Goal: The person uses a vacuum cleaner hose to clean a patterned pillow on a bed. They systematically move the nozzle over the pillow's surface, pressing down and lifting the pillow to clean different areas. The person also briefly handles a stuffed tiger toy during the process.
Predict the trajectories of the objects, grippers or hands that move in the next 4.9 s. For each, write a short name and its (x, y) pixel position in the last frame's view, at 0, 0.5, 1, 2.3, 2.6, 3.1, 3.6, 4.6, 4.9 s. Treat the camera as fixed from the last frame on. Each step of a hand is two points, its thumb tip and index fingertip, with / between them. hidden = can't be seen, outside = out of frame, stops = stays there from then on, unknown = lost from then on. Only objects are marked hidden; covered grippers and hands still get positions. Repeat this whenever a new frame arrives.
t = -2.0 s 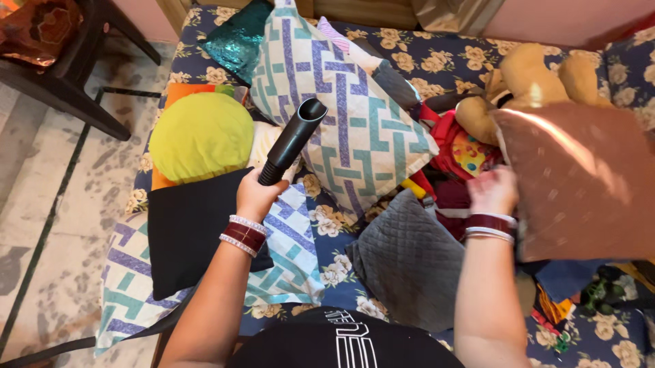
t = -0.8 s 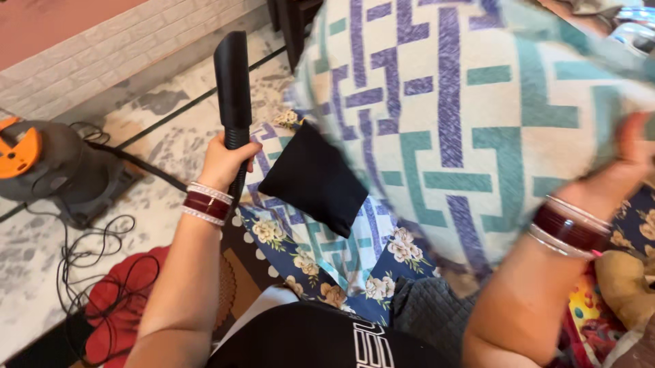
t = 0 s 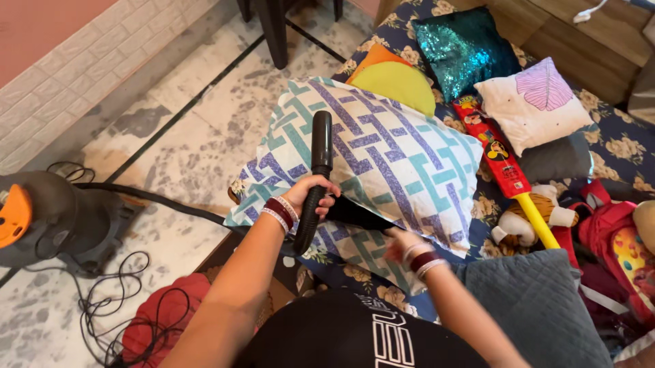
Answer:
black vacuum hose with nozzle: (321, 158) (325, 158) (339, 192) (395, 177) (391, 176) (410, 164) (456, 188) (315, 160) (314, 164)
white pillow with teal and purple pattern: (370, 162) (383, 147) (380, 148) (380, 148) (383, 147) (378, 135) (371, 137) (373, 145) (371, 144)
dark tiger-print cushion: (358, 215) (372, 195) (625, 211) (504, 153) stops
left hand: (330, 185)/(335, 196) (327, 162)/(333, 195) (346, 186)/(342, 216) (334, 167)/(295, 164) (342, 168)/(330, 159) (320, 145)/(310, 142) (309, 146)/(302, 141) (284, 150)/(285, 156) (280, 148)/(281, 153)
right hand: (385, 222)/(385, 243) (411, 197)/(416, 194) outside (397, 184)/(401, 173) (384, 195)/(398, 165) (408, 180)/(418, 154) (450, 198)/(465, 185) (317, 180)/(321, 147) (316, 182)/(319, 150)

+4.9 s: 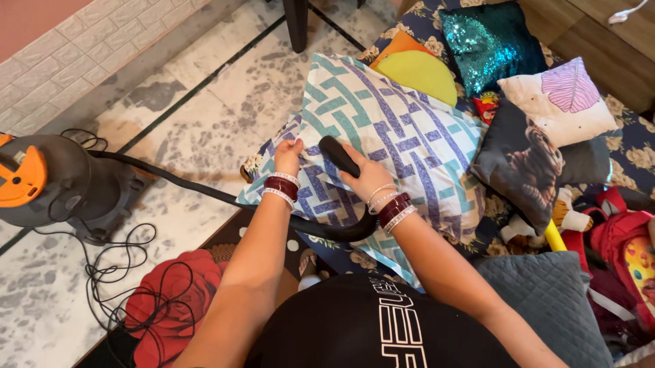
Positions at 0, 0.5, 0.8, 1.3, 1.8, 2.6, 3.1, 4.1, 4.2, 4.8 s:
black vacuum hose with nozzle: (340, 157) (378, 175) (387, 179) (403, 186) (407, 182) (425, 192) (446, 208) (472, 235) (471, 236) (478, 242)
left hand: (301, 139)/(301, 144) (294, 139)/(294, 144) (292, 140)/(290, 144) (307, 145)/(265, 163) (358, 160)/(358, 176) (347, 152)/(349, 166) (340, 158)/(342, 172) (329, 164)/(330, 180) stops
right hand: (341, 176)/(346, 144) (377, 190)/(386, 163) (387, 193)/(396, 167) (400, 199)/(412, 176) (403, 197)/(416, 172) (420, 206)/(435, 183) (440, 219)/(457, 201) (463, 242)/(482, 233) (464, 242)/(482, 234) (469, 248)/(488, 242)

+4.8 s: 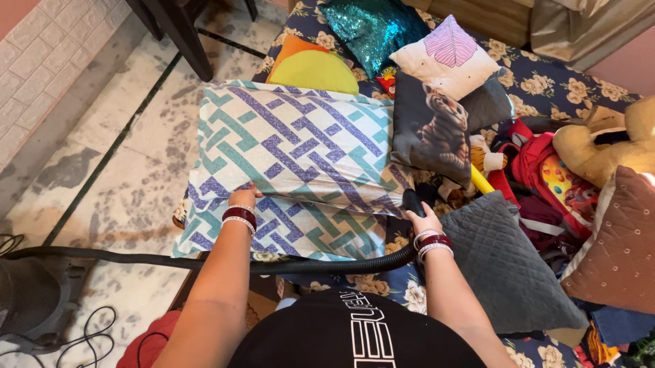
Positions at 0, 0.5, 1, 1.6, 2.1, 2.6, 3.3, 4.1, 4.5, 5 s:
black vacuum hose with nozzle: (414, 204) (447, 211) (270, 173) (217, 190) (206, 184) (163, 175) (231, 180) (260, 179) (295, 178) (315, 178)
white pillow with teal and purple pattern: (299, 148) (301, 148) (306, 158) (278, 162) (260, 165) (205, 159) (226, 169) (237, 167) (243, 170) (246, 168)
left hand: (255, 183)/(262, 196) (264, 190)/(267, 204) (266, 226)/(272, 232) (211, 196)/(216, 206) (201, 183)/(197, 189) (115, 170)/(114, 180) (133, 189)/(132, 202) (222, 176)/(229, 169) stops
right hand: (407, 213)/(423, 201) (440, 215)/(450, 208) (274, 190)/(272, 159) (218, 204)/(221, 176) (206, 197)/(215, 173) (168, 191)/(173, 161) (228, 190)/(240, 168) (257, 189)/(270, 170) (290, 187)/(306, 171) (308, 185)/(326, 172)

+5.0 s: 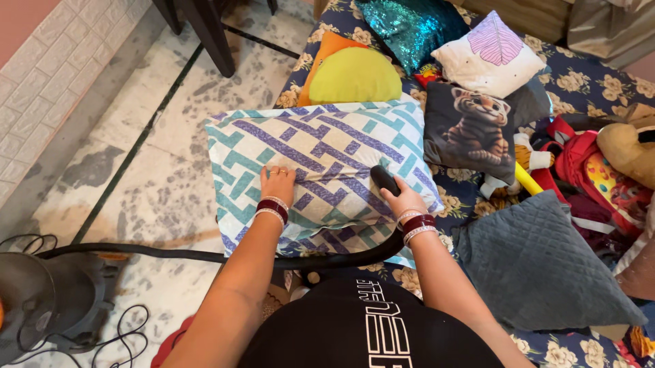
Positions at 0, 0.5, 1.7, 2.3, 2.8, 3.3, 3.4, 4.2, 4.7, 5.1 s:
black vacuum hose with nozzle: (386, 182) (403, 182) (434, 187) (450, 190) (388, 154) (230, 176) (224, 173) (226, 177) (262, 174) (289, 170)
left hand: (289, 180)/(292, 174) (285, 182)/(287, 176) (288, 187)/(284, 178) (285, 186)/(281, 179) (230, 190)/(220, 189) (226, 191)/(225, 197) (225, 189)/(224, 195) (216, 184)/(218, 186) (212, 183)/(211, 186) (212, 179)/(205, 175)
right hand: (381, 190)/(396, 175) (399, 190)/(413, 178) (432, 189)/(436, 189) (449, 188)/(447, 191) (383, 162)/(394, 147) (231, 186)/(241, 163) (225, 183)/(234, 160) (229, 189)/(235, 164) (263, 184)/(270, 161) (290, 181)/(300, 159)

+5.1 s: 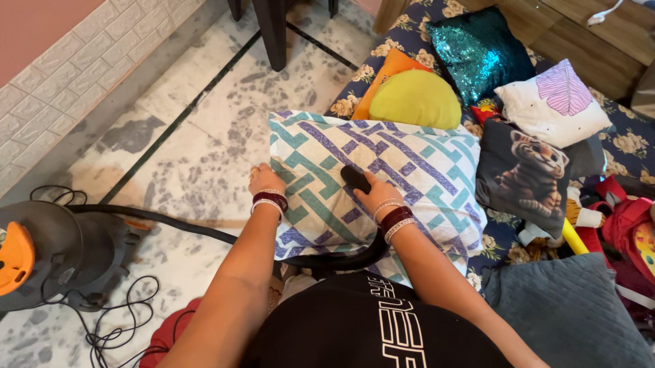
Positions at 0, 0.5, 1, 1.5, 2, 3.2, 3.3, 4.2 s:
black vacuum hose with nozzle: (356, 180) (378, 183) (415, 191) (441, 194) (473, 197) (505, 210) (505, 214) (393, 151)
left hand: (273, 173)/(267, 168) (340, 187)/(342, 169) (351, 193)/(343, 169) (355, 194)/(347, 169) (355, 193)/(347, 168) (352, 194)/(343, 169) (352, 195)/(342, 169) (309, 185)/(292, 172)
right hand: (356, 191)/(367, 171) (378, 195)/(389, 176) (413, 200)/(426, 188) (438, 202)/(451, 190) (471, 205)/(482, 196) (501, 211)/(508, 212) (504, 216)/(514, 217) (391, 162)/(399, 146)

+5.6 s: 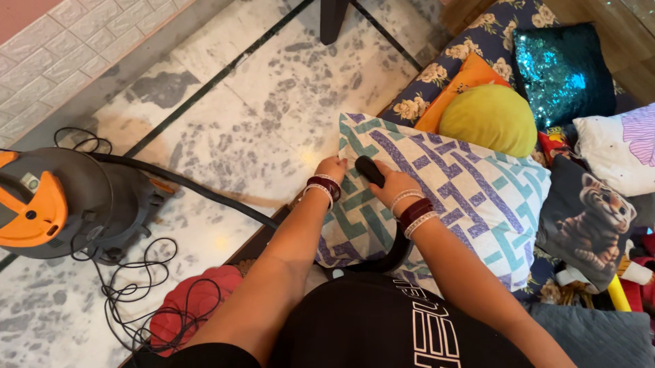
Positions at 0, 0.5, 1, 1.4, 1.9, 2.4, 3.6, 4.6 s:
black vacuum hose with nozzle: (370, 172) (390, 175) (420, 182) (437, 191) (458, 199) (497, 211) (528, 220) (546, 229)
white pillow with teal and purple pattern: (435, 199) (439, 202) (438, 202) (437, 206) (446, 212) stops
left hand: (346, 159)/(342, 169) (340, 158)/(334, 166) (339, 159)/(332, 165) (340, 157)/(332, 165) (409, 193)/(405, 165) stops
right hand: (372, 187)/(378, 159) (390, 188)/(400, 162) (419, 197)/(430, 174) (434, 203)/(448, 182) (454, 211)/(466, 190) (493, 223)/(507, 203) (524, 229)/(534, 222) (542, 234)/(552, 231)

